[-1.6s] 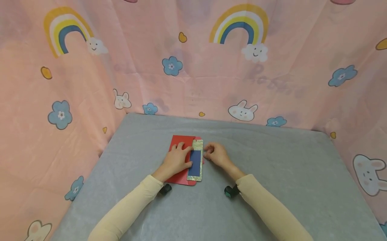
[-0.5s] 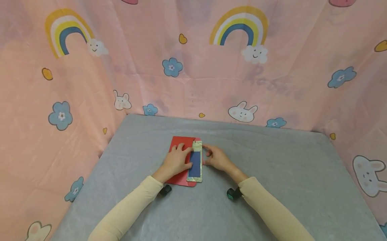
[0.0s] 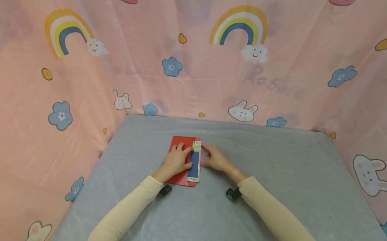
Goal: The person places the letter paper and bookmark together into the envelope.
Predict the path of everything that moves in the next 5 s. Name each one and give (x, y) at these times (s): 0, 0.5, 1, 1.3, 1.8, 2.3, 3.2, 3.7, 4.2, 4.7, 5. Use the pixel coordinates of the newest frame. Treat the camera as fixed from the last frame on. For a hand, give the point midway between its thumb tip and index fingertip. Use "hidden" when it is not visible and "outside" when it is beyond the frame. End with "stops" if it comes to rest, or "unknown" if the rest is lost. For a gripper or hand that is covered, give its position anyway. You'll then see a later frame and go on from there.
right hand: (206, 154) (208, 153) (207, 149) (206, 151) (204, 153) (202, 153) (199, 153) stops

